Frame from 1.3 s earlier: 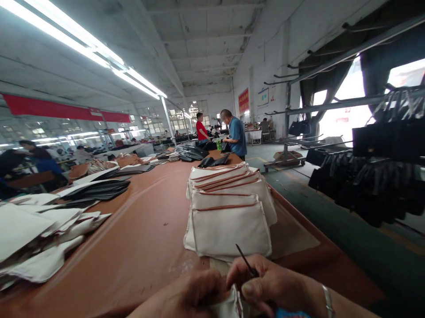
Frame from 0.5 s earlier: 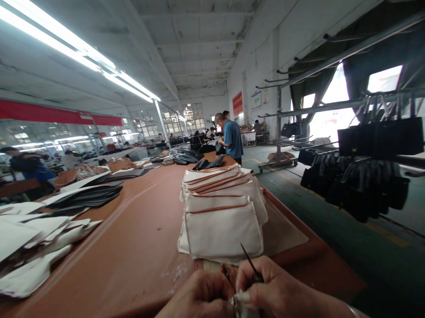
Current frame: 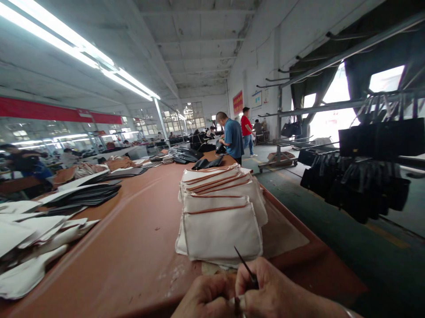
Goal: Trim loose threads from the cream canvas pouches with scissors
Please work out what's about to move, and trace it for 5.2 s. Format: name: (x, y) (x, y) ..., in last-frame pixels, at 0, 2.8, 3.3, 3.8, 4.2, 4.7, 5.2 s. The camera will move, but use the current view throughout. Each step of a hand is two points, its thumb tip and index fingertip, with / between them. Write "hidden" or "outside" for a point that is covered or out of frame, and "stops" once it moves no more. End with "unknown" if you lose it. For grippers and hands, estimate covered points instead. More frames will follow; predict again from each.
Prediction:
dark thread scissors: (249, 269) (228, 279) (258, 269) (259, 286) (263, 282) (265, 279) (276, 281)
cream canvas pouch: (238, 307) outside outside outside outside outside outside
left hand: (239, 311)/(231, 312) (249, 313)/outside unknown
right hand: (244, 309)/(246, 303) outside/(228, 310) (247, 309)/(232, 284) outside (251, 314)/(254, 308) (260, 312)/(257, 309) (262, 317)/(261, 308)

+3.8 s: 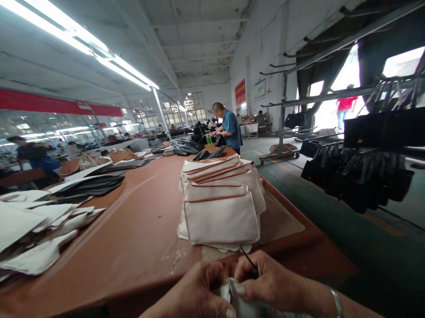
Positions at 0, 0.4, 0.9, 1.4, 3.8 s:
dark thread scissors: (252, 265) (256, 261) (258, 260) (268, 261) (237, 133)
cream canvas pouch: (240, 302) (245, 293) (256, 298) (254, 294) (210, 135)
cream canvas pouch: (220, 221) (220, 221) (220, 221) (220, 221) (217, 210)
left hand: outside/(225, 308) (242, 290)/(231, 292) (243, 290)/(239, 301) (254, 286)/(238, 296) (216, 208)/(219, 196)
right hand: (237, 301)/(244, 295) (243, 288)/(247, 283) (252, 287)/(249, 285) (254, 291)/(253, 284) (228, 125)/(228, 129)

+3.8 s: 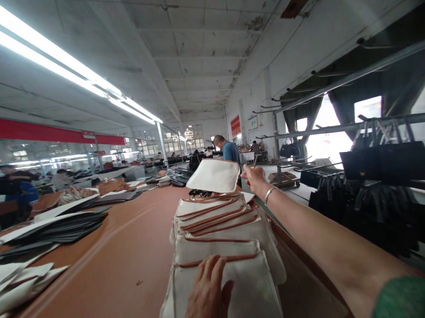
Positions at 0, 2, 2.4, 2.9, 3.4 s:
dark thread scissors: (244, 174) outside outside outside outside
cream canvas pouch: (224, 287) outside hidden outside outside
left hand: (223, 283)/(226, 262) outside unknown
right hand: (234, 166)/(234, 169) outside unknown

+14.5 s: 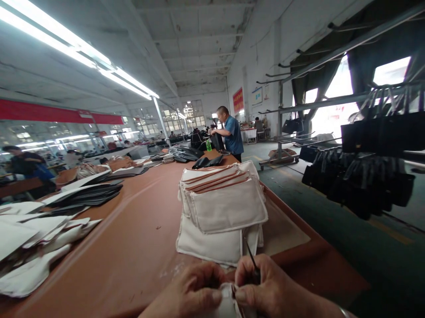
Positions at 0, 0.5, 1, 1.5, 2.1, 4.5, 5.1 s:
dark thread scissors: (255, 268) (261, 284) hidden hidden (272, 293) hidden (273, 263)
cream canvas pouch: (231, 302) outside outside outside outside outside outside
left hand: (223, 306)/(230, 295) outside unknown
right hand: (236, 302)/(242, 293) outside/(246, 308) (250, 310)/(250, 317) outside outside/(255, 317) (261, 300)/(261, 295) (262, 287)/(270, 290)

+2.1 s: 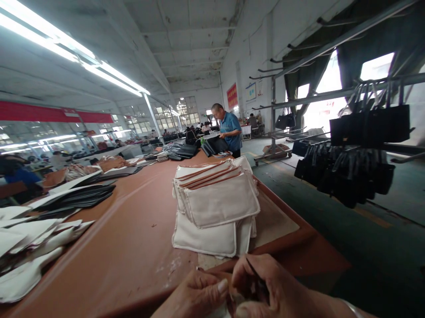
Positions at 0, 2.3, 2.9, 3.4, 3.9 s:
dark thread scissors: (257, 276) hidden (262, 250) (265, 266) (269, 263)
cream canvas pouch: (226, 307) (233, 304) (226, 304) (250, 296) (254, 295)
left hand: (230, 281)/(233, 316) outside outside (255, 315)/(242, 302) (260, 297)/(248, 302)
right hand: (240, 317)/(242, 298) (248, 284)/(249, 279) (251, 273)/(259, 275) (249, 290)/(255, 293) (253, 282)/(258, 284)

